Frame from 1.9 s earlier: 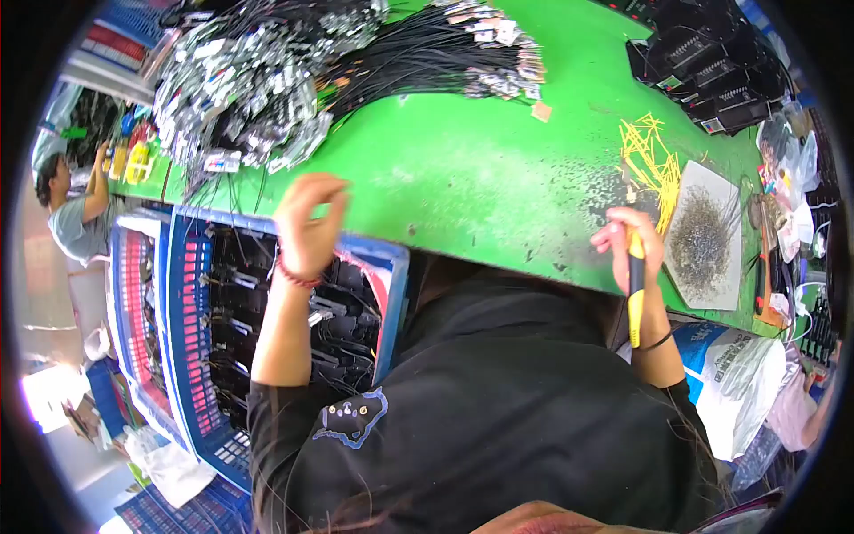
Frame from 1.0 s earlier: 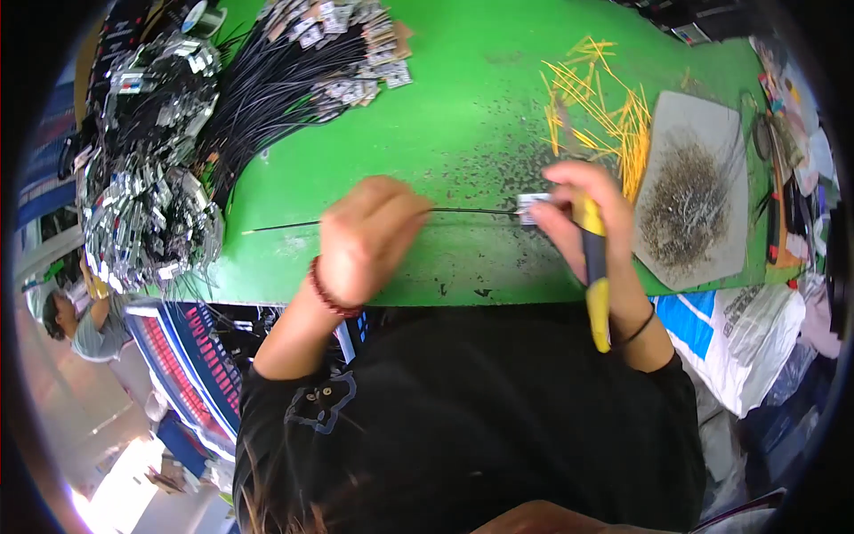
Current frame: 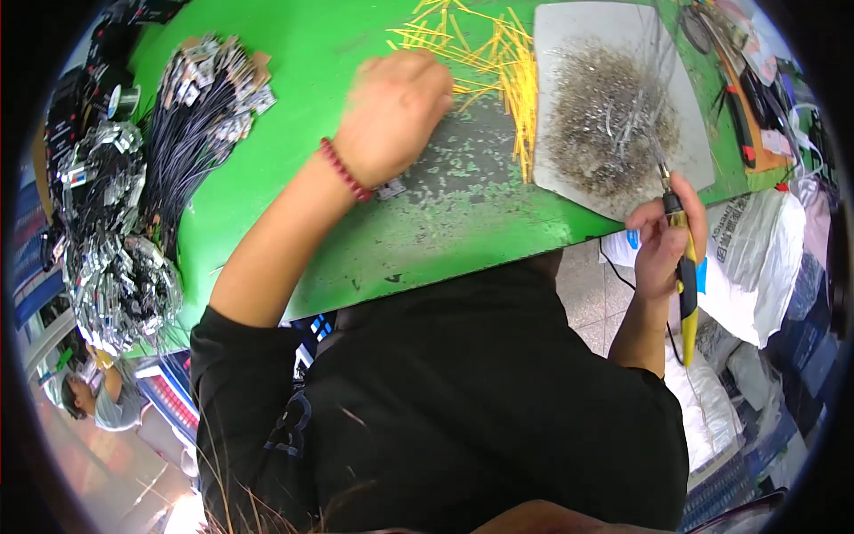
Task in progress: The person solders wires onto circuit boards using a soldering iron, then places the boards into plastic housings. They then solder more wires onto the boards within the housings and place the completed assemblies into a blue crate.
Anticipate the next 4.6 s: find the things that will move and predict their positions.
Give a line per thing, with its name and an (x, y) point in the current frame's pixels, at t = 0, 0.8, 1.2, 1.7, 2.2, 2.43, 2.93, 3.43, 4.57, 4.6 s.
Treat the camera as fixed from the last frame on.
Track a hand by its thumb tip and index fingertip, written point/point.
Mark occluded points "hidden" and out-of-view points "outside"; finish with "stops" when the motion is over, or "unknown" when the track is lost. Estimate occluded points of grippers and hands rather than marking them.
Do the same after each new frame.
yellow and black soldering iron: (678, 227) (691, 214) (690, 218) (513, 212) (495, 215) (497, 216) (544, 227) (552, 228) (524, 224) (518, 221)
short yellow wire: hidden (385, 176) (371, 194) (373, 199) hidden hidden hidden hidden hidden hidden
left hand: (441, 98)/(437, 95) (375, 183)/(376, 177) (367, 203)/(364, 198) (374, 200)/(371, 198) (378, 195)/(373, 200) (377, 197)/(371, 203) (376, 197)/(371, 204) (381, 155)/(375, 146) (366, 208)/(362, 208) (367, 212)/(363, 211)
right hand: (684, 234)/(669, 171) (683, 194)/(688, 187) (682, 202)/(687, 189) (476, 210)/(488, 188) (457, 214)/(470, 192) (459, 214)/(473, 193) (522, 228)/(537, 203) (525, 227)/(541, 203) (492, 218)/(503, 200) (486, 216)/(496, 199)

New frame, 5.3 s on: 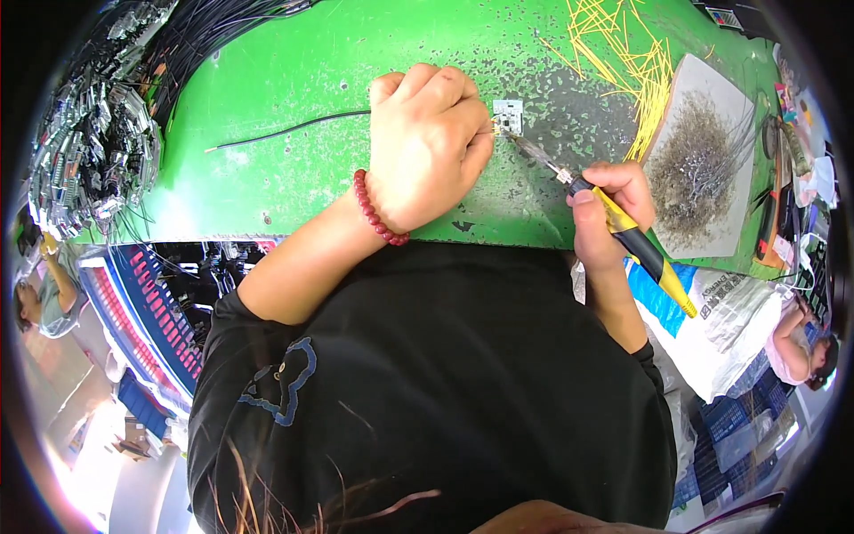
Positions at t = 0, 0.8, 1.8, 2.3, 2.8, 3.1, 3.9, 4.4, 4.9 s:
yellow and black soldering iron: (604, 211) (574, 167) (594, 170) (613, 178) (828, 319) hidden (582, 150) (609, 162) (618, 150)
long silver circuit board with four black wires: hidden hidden (163, 124) (164, 145) hidden hidden (242, 85) (234, 84) (234, 84)
short yellow wire: (492, 132) hidden (467, 140) (467, 140) (467, 140) (467, 140) (467, 140) hidden hidden
left hand: (478, 131)/(476, 131) (493, 141)/(486, 136) (167, 154)/(164, 150) (133, 205)/(134, 204) unknown
right hand: (577, 190)/(591, 175) (542, 155)/(550, 112) (559, 140)/(559, 106) (582, 142)/(583, 105) unknown

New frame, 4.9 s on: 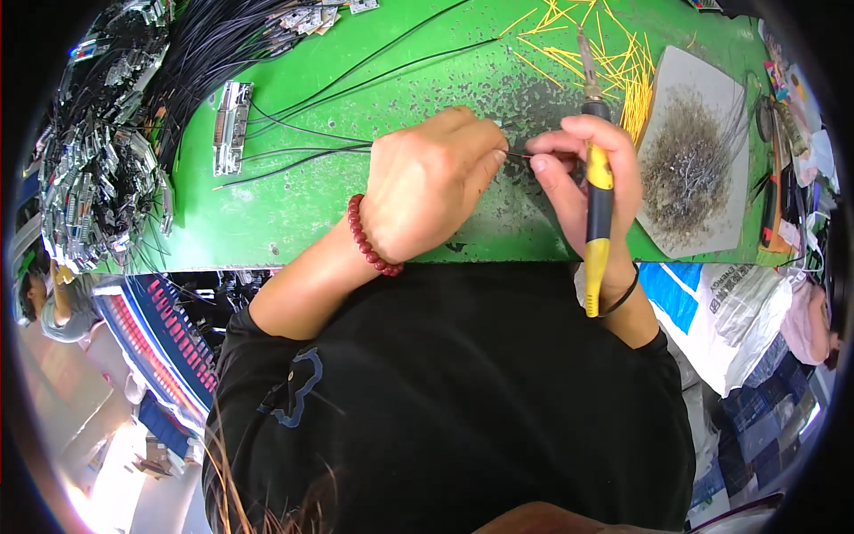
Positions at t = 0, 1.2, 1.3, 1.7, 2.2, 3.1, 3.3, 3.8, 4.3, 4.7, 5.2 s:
yellow and black soldering iron: (598, 163) (719, 280) (718, 273) (723, 268) (648, 231) (608, 210) (614, 214) (613, 211) (611, 211) (609, 208) (621, 217)
left hand: (490, 155)/(491, 148) (480, 146)/(484, 146) (475, 146)/(477, 143) (470, 144)/(465, 142) (480, 138)/(476, 136) (483, 144)/(482, 141) stops
right hand: (536, 159)/(563, 122) (721, 261)/(721, 256) (718, 255)/(721, 249) (724, 248)/(726, 242) (639, 220)/(642, 203) (590, 201)/(601, 183) (596, 201)/(608, 184) (601, 203)/(612, 184) (598, 201)/(610, 183) (596, 202)/(605, 183) (613, 216)/(626, 190)

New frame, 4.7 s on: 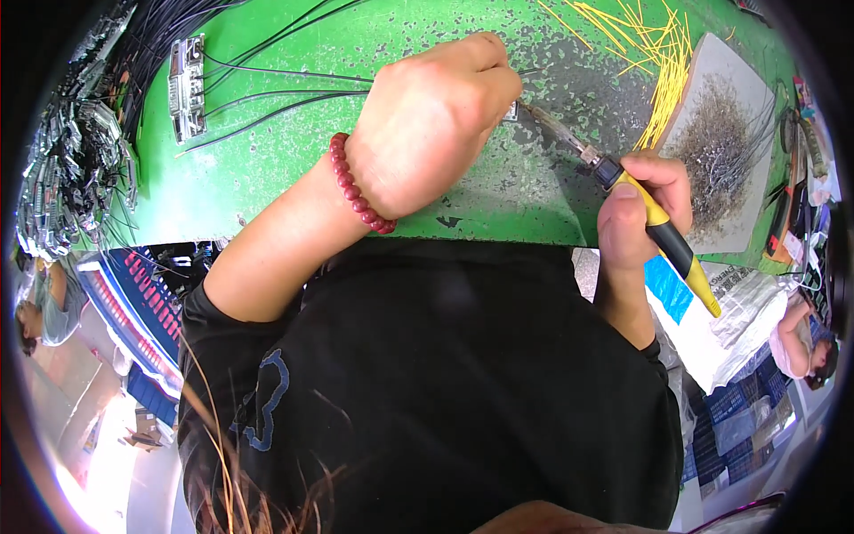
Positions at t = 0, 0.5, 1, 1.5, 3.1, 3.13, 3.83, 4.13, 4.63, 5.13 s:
yellow and black soldering iron: (634, 195) (646, 207) (617, 96) (615, 99) (636, 192) (636, 192) (638, 195) (635, 192) (639, 196) (642, 201)
left hand: (494, 101)/(495, 95) (495, 101)/(495, 95) (495, 102)/(495, 95) (503, 88)/(502, 77) (491, 87)/(482, 89) stops
right hand: (621, 186)/(631, 164) (639, 205)/(654, 177) (571, 85)/(583, 42) (552, 93)/(576, 43) (621, 179)/(630, 155) (620, 179)/(630, 155) (626, 184)/(636, 163) (622, 181)/(632, 159) (626, 190)/(639, 166) (631, 192)/(649, 164)

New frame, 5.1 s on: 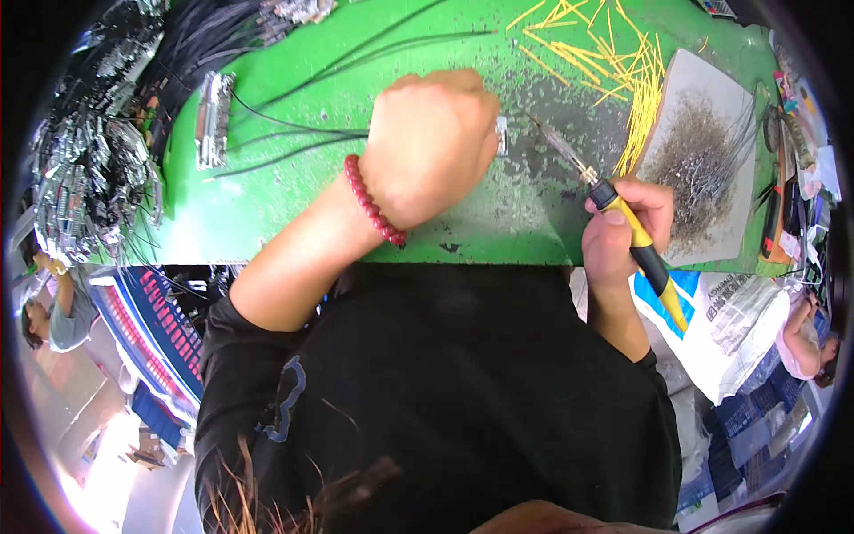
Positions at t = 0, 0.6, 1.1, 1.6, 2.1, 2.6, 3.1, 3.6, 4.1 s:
yellow and black soldering iron: (619, 218) (622, 209) (623, 206) (610, 179) (598, 175) (590, 165) (530, 151) (548, 155) (717, 289)
small square circuit board with black cable: (500, 135) (500, 135) (500, 135) (500, 135) (500, 135) (500, 135) (507, 142) (512, 149) (516, 155)
long silver circuit board with four black wires: (215, 120) (215, 120) (215, 120) (222, 113) (222, 116) (225, 115) (221, 119) (235, 104) (240, 103)
left hand: (484, 124)/(474, 125) outside (456, 29)/(427, 7) (459, 122)/(450, 112) (472, 163)/(469, 159) (479, 167)/(475, 166) (473, 172)/(472, 165) (500, 156)/(500, 155) (487, 162)/(489, 159)
right hand: (608, 211)/(625, 184) (604, 210)/(623, 174) (604, 202)/(623, 170) (552, 159)/(580, 116) (529, 160)/(567, 126) (528, 159)/(552, 123) (524, 156)/(497, 134) (514, 168)/(517, 123) (725, 275)/(725, 254)

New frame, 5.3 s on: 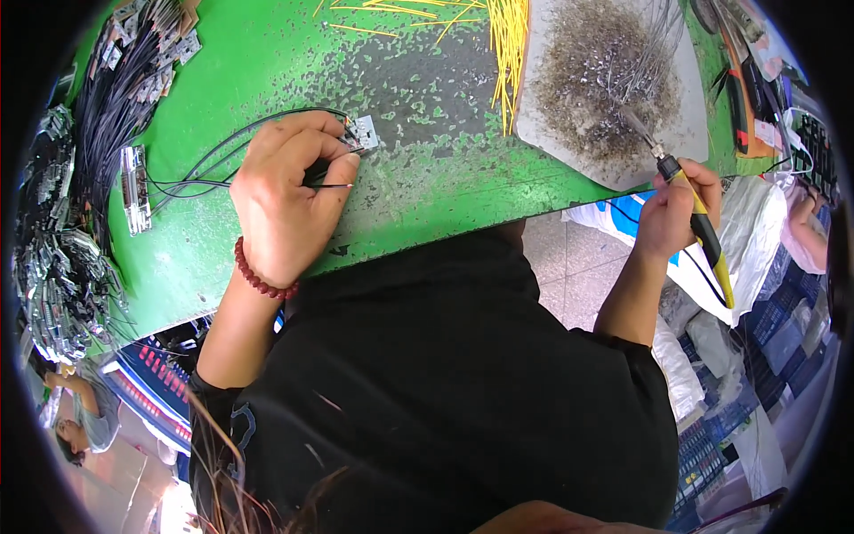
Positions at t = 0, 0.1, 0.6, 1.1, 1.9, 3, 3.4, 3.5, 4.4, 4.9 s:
yellow and black soldering iron: (685, 191) (689, 197) (692, 199) (511, 190) (517, 188) (508, 184) (505, 183) (502, 183) (447, 100) (458, 119)
right hand: (682, 180)/(685, 164) (683, 181)/(686, 167) (687, 183)/(691, 165) (489, 192)/(504, 158) (495, 196)/(512, 157) (486, 189)/(501, 153) (482, 188)/(496, 152) (478, 189)/(495, 151) (390, 113)/(379, 72) (397, 123)/(392, 88)

